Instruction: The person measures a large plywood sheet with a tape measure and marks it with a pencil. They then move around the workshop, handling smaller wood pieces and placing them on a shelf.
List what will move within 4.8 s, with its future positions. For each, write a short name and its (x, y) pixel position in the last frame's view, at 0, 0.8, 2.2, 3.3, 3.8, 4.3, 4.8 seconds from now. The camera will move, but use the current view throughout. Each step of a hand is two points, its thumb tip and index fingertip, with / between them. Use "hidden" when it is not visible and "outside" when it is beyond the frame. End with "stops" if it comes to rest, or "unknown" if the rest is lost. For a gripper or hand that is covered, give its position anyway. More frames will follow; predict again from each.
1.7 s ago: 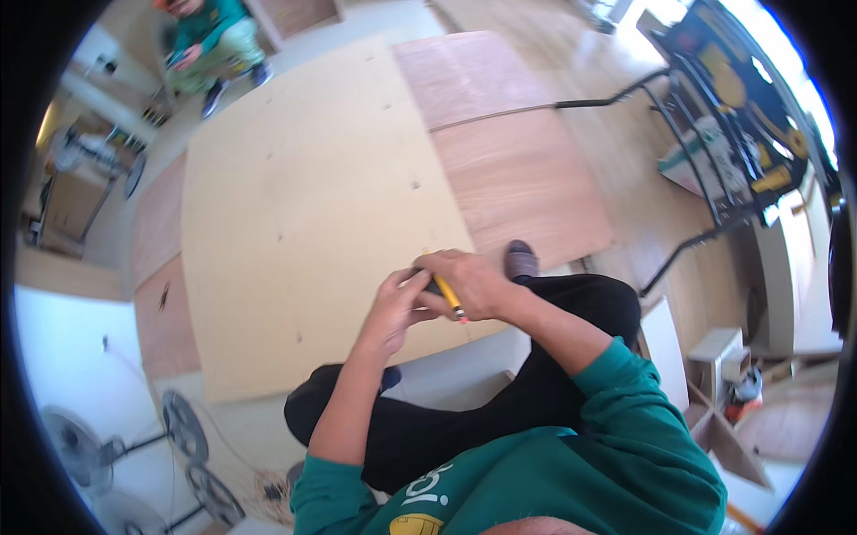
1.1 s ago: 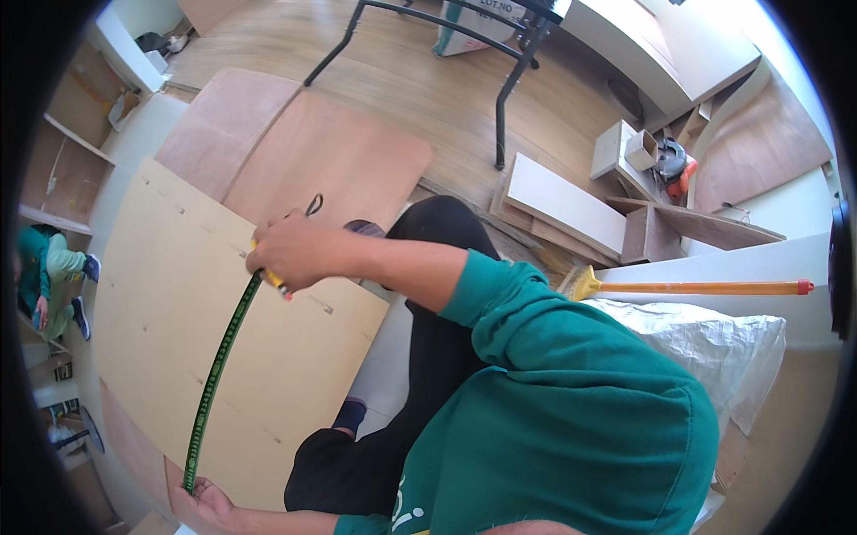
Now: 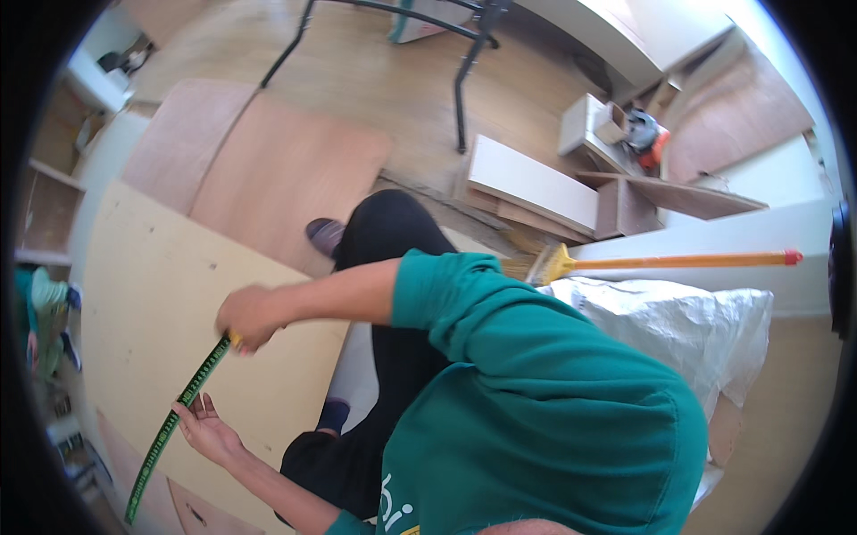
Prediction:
black tape measure with green blade: (234, 332) (306, 263) (277, 345) (307, 233) stops
yellow pencil: (234, 340) (310, 252) (274, 347) (310, 235) stops
left hand: (172, 405)/(181, 395) (257, 384)/(242, 384) (238, 382)/(224, 381) (294, 381)/(282, 379) (292, 382)/(277, 371) stops
right hand: (250, 355)/(237, 338) (309, 263)/(308, 258) (272, 358)/(274, 348) (311, 241)/(301, 236) stops

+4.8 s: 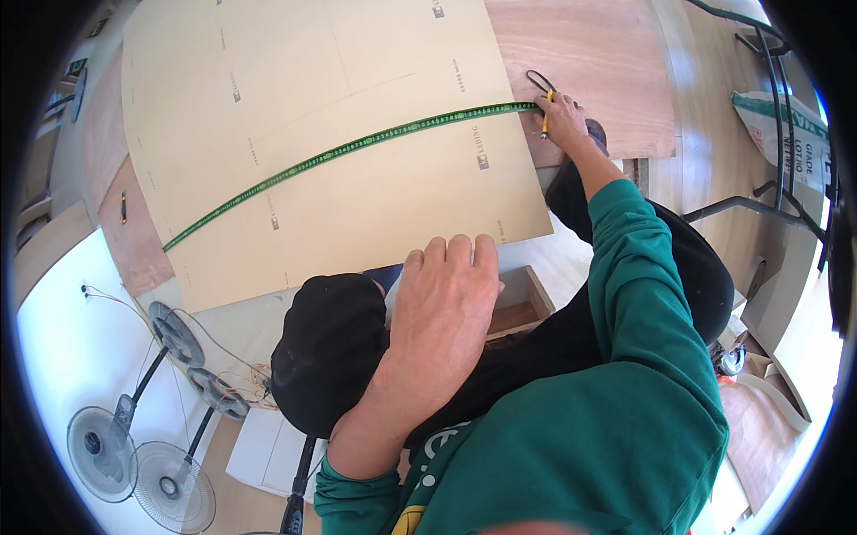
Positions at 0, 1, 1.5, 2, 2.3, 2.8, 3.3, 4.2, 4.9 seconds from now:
left hand: (491, 288)/(479, 263) (574, 334)/(563, 314) outside outside outside outside/(552, 529) outside/(569, 506) outside/(565, 511) outside

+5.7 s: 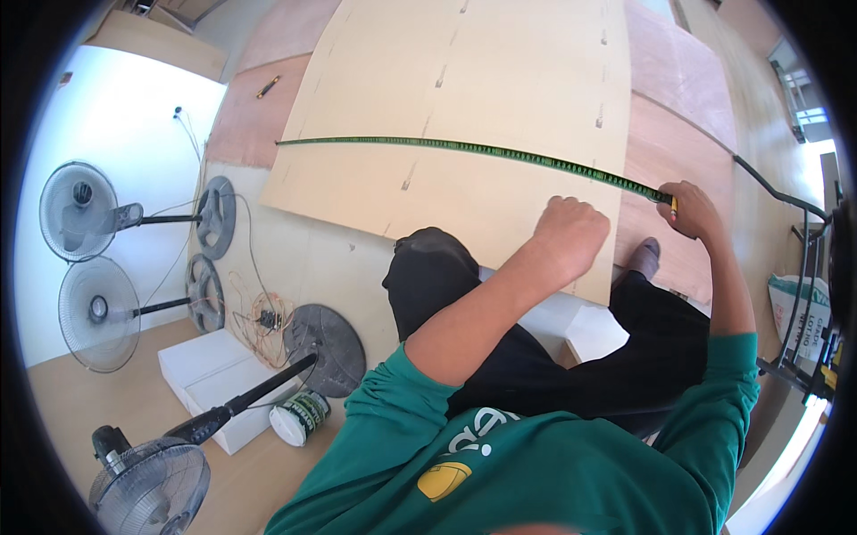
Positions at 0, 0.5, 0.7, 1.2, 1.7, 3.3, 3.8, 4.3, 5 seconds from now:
black tape measure with green blade: (674, 203) (687, 209) (684, 201) (628, 202) (637, 208) (595, 201) (581, 188) (574, 188) (570, 192)
yellow pencil: (674, 207) (673, 196) (680, 197) (656, 228) (649, 253) (607, 244) (567, 214) stops
left hand: (591, 247)/(584, 237) (593, 255)/(577, 243) (596, 240)/(575, 225) (610, 157)/(644, 192) (619, 186)/(649, 205) (582, 170)/(607, 194) (585, 172)/(602, 175) (577, 174)/(594, 178) (570, 173)/(579, 180)
right hand: (665, 207)/(663, 197) (682, 213)/(691, 190) (674, 204)/(680, 190) (632, 202)/(653, 176) (640, 202)/(640, 181) (585, 224)/(613, 176) (565, 200)/(583, 185) (564, 204)/(583, 190) (568, 220)/(589, 200)

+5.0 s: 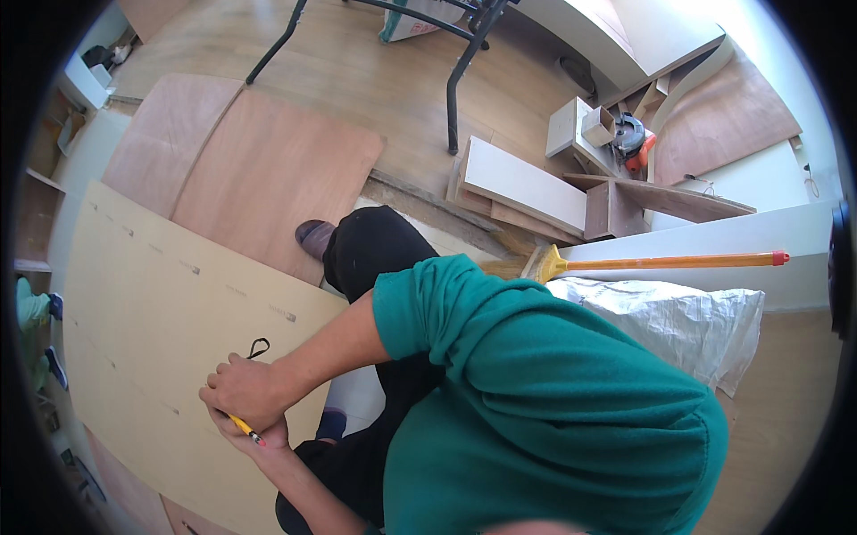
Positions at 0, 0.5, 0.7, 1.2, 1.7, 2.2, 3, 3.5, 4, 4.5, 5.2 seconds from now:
black tape measure with green blade: (228, 408) (227, 411) (229, 406) (235, 397) (234, 393) (233, 394) (229, 396) (233, 392) (234, 395) (235, 392) (231, 404)
yellow pencil: (241, 424) (242, 423) (250, 416) (261, 407) (262, 400) (257, 401) (258, 397) (259, 398) (258, 400) (258, 399) (250, 415)
left hand: (215, 395)/(221, 381) (213, 393)/(222, 376) (216, 394)/(226, 374) (220, 398)/(233, 367) stops
right hand: (246, 424)/(228, 401) (240, 422)/(226, 399) (242, 419)/(227, 396) (237, 415)/(217, 388) (243, 411)/(217, 385) (238, 412)/(218, 388) (237, 408)/(218, 385) (238, 410)/(217, 386) (237, 411)/(217, 387) (241, 412)/(217, 385) (237, 420)/(229, 395)

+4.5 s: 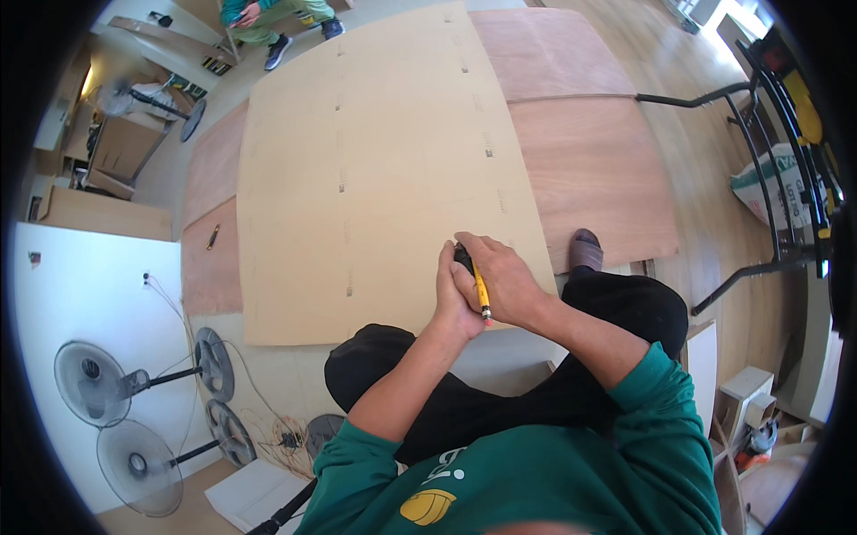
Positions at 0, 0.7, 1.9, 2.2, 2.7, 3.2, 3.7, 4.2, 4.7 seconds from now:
black tape measure with green blade: (463, 258) (447, 258) (439, 260) (441, 262) (440, 258) (464, 267) (470, 261) (458, 262) (453, 250)
yellow pencil: (481, 286) (450, 283) (438, 285) (442, 284) (440, 283) (581, 168) (742, 205) (488, 268) (471, 265)
left hand: (446, 244)/(481, 245) (442, 242)/(471, 243) (438, 241)/(464, 243) (438, 245)/(460, 240) (439, 241)/(462, 244) (438, 236)/(485, 243) (430, 229)/(484, 237) (426, 236)/(470, 233) (435, 232)/(474, 231)
right hand: (458, 275)/(463, 237) (440, 272)/(455, 252) (434, 275)/(450, 256) (440, 281)/(457, 260) (434, 274)/(452, 256) (567, 150)/(569, 125) (736, 167)/(722, 151) (460, 262)/(466, 227) (443, 268)/(452, 228)

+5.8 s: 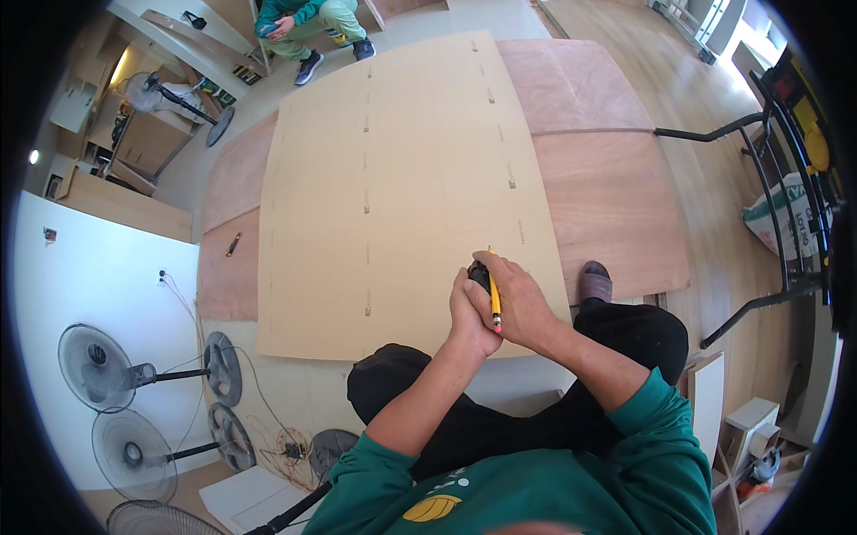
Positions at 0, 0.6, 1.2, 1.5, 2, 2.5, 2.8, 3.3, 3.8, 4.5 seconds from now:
black tape measure with green blade: (479, 277) (482, 274) (475, 272) (479, 274) (477, 275) (460, 275) stops
yellow pencil: (494, 292) (498, 288) (489, 287) (491, 286) (491, 285) (466, 285) stops
left hand: (464, 271)/(496, 266) (464, 266)/(498, 261) (458, 261)/(491, 259) (461, 262)/(493, 260) (453, 265)/(493, 262) (457, 263)/(483, 261) (457, 259)/(484, 257) (452, 261)/(475, 257) (452, 260)/(476, 255) (458, 262)/(482, 260)
right hand: (471, 288)/(483, 259) (473, 285)/(485, 251) (470, 286)/(478, 252) (469, 284)/(479, 255) (469, 293)/(479, 254) (456, 293)/(467, 263) (459, 294)/(466, 264) (456, 291)/(467, 265) (456, 290)/(465, 267) (457, 300)/(466, 266)

